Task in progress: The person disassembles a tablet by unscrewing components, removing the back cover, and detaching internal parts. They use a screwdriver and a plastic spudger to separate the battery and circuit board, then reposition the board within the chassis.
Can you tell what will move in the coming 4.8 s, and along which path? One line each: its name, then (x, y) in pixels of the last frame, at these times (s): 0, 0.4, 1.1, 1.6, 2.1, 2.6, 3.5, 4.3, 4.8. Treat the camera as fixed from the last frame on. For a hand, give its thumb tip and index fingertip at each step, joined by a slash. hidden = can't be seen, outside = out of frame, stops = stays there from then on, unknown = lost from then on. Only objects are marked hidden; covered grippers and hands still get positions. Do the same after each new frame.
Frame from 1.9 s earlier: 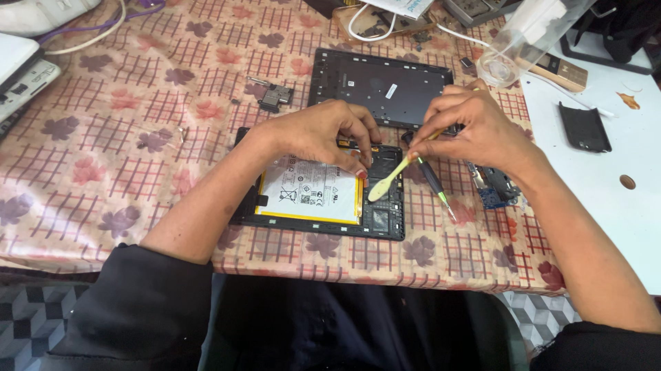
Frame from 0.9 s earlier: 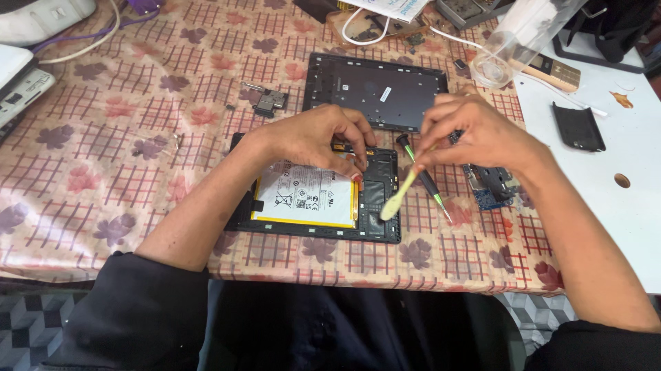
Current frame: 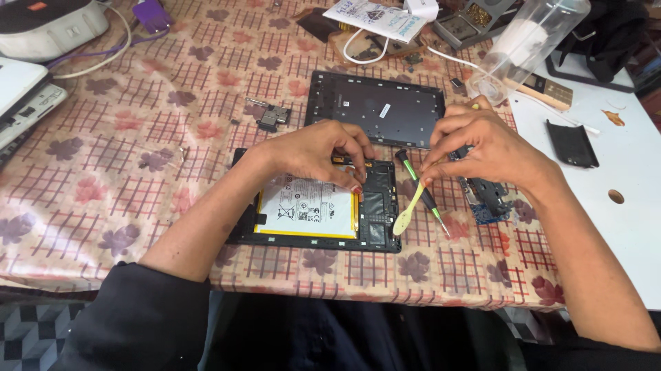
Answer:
yellow and orange toothbrush: (432, 171) (433, 178) (427, 158) (429, 154) (491, 94) (486, 113) (470, 127) stops
blue circuit board: (477, 200) (477, 200) (477, 200) (477, 200) (477, 200) (477, 200) (477, 200) (477, 200) (476, 172)
black plastic board cover: (486, 191) (486, 191) (486, 191) (486, 191) (486, 191) (486, 191) (474, 183) (497, 152) (497, 148)
left hand: (353, 194)/(361, 181) (352, 193)/(361, 181) (352, 195)/(361, 182) (352, 195)/(360, 183) (361, 179)/(373, 169) (352, 192)/(369, 178) (352, 196)/(359, 186) stops
right hand: (430, 185)/(425, 167) (431, 193)/(424, 178) (429, 168)/(427, 154) (422, 161)/(421, 152) (509, 94)/(499, 87) (514, 123)/(503, 116) (450, 183)/(474, 134) (478, 136)/(463, 117) (486, 141)/(480, 120)

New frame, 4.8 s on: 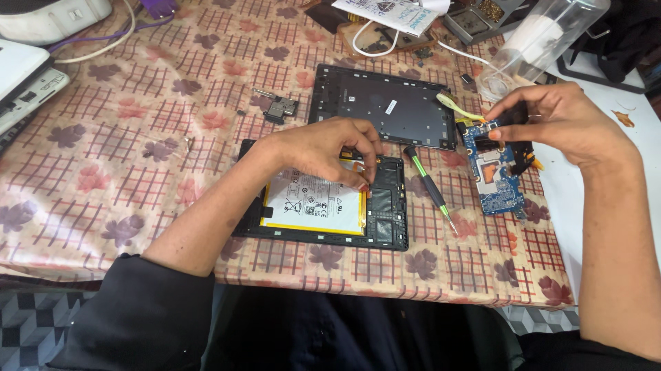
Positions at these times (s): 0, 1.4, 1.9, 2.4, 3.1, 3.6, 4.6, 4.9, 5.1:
blue circuit board: (493, 169) (392, 196) (394, 202) (392, 206) stops
black plastic board cover: (519, 144) hidden hidden (471, 171) stops
right hand: (495, 138)/(490, 117) (414, 154)/(406, 142) (402, 163)/(393, 151) (386, 190)/(385, 165) (415, 255)/(383, 154) (417, 254)/(382, 153) (408, 245)/(389, 149) (409, 245)/(388, 150) (413, 250)/(381, 193)

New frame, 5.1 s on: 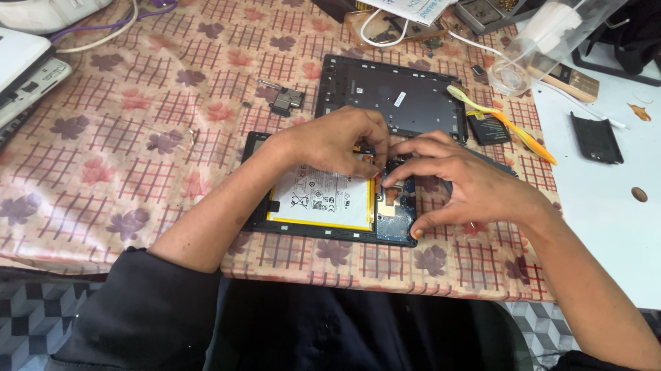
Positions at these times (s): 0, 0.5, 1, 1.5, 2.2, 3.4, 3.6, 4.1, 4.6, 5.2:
left hand: (373, 177)/(376, 166) (371, 172)/(377, 169) (370, 172)/(378, 168) (369, 171)/(378, 166) (373, 175)/(376, 167) (376, 165)/(369, 153) (374, 161)/(373, 153) (370, 160)/(371, 150) stops
right hand: (420, 246)/(388, 187) (420, 242)/(389, 183) (413, 241)/(385, 184) (386, 242)/(391, 188) (409, 209)/(390, 189) (384, 216)/(393, 201) (425, 162)/(398, 167) (409, 169)/(390, 158) (387, 192)/(389, 162) (383, 199)/(388, 166)

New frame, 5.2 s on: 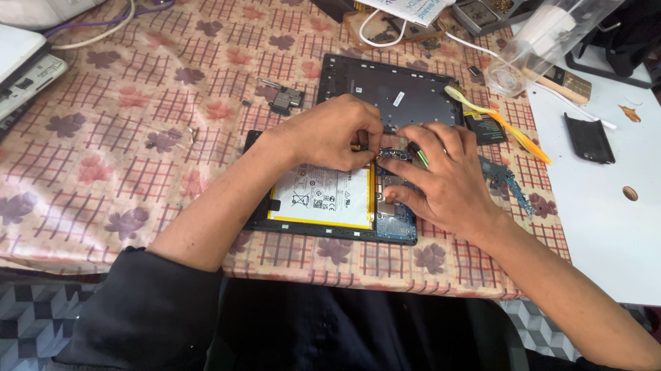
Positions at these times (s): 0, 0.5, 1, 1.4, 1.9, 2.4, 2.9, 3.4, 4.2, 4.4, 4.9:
right hand: (382, 198)/(387, 165) (414, 159)/(392, 154) (403, 166)/(388, 160) (408, 162)/(391, 157) (407, 162)/(392, 156) (393, 176)/(389, 159) (381, 191)/(387, 162) (375, 197)/(387, 166) (414, 161)/(400, 144) (403, 207)/(395, 135) (395, 217)/(388, 139)

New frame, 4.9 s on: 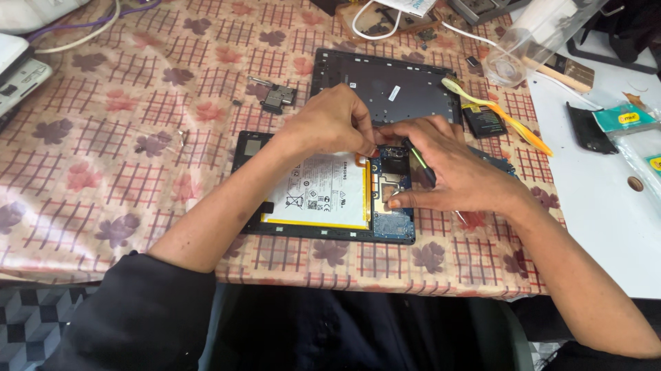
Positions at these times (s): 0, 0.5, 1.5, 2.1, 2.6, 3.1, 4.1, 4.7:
left hand: (368, 153)/(364, 145) (367, 152)/(363, 142) (368, 149)/(368, 118) (385, 146)/(388, 117) (371, 149)/(366, 143) (376, 152)/(378, 146) (374, 167)/(381, 143) (376, 145)/(377, 127)
right hand: (393, 215)/(384, 135) (393, 215)/(383, 138) (395, 216)/(387, 140) (415, 248)/(395, 139) (418, 250)/(397, 130) (497, 104)/(497, 68) (472, 156)/(476, 135) (466, 158)/(469, 150)

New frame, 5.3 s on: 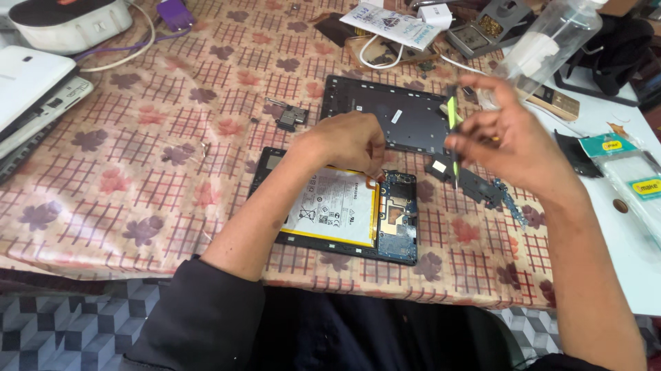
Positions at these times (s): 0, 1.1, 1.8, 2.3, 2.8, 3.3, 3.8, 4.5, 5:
black and green screwdriver: (453, 134) (425, 98) (434, 96) (424, 156) (412, 162) (463, 119) (460, 122) (525, 139) (519, 144)
left hand: (370, 172)/(371, 171) (379, 150)/(380, 146) (363, 120)/(367, 120) (372, 191)/(375, 176) (365, 176)/(374, 176) (398, 175)/(399, 168) (408, 171)/(407, 164) (405, 118)/(394, 120) (374, 129)/(366, 118)
right hand: (450, 144)/(457, 82) (418, 107)/(463, 71) (426, 107)/(470, 70) (422, 155)/(460, 99) (410, 167)/(443, 108) (458, 121)/(509, 85) (459, 119)/(511, 82) (493, 147)/(509, 146) (483, 147)/(504, 138)

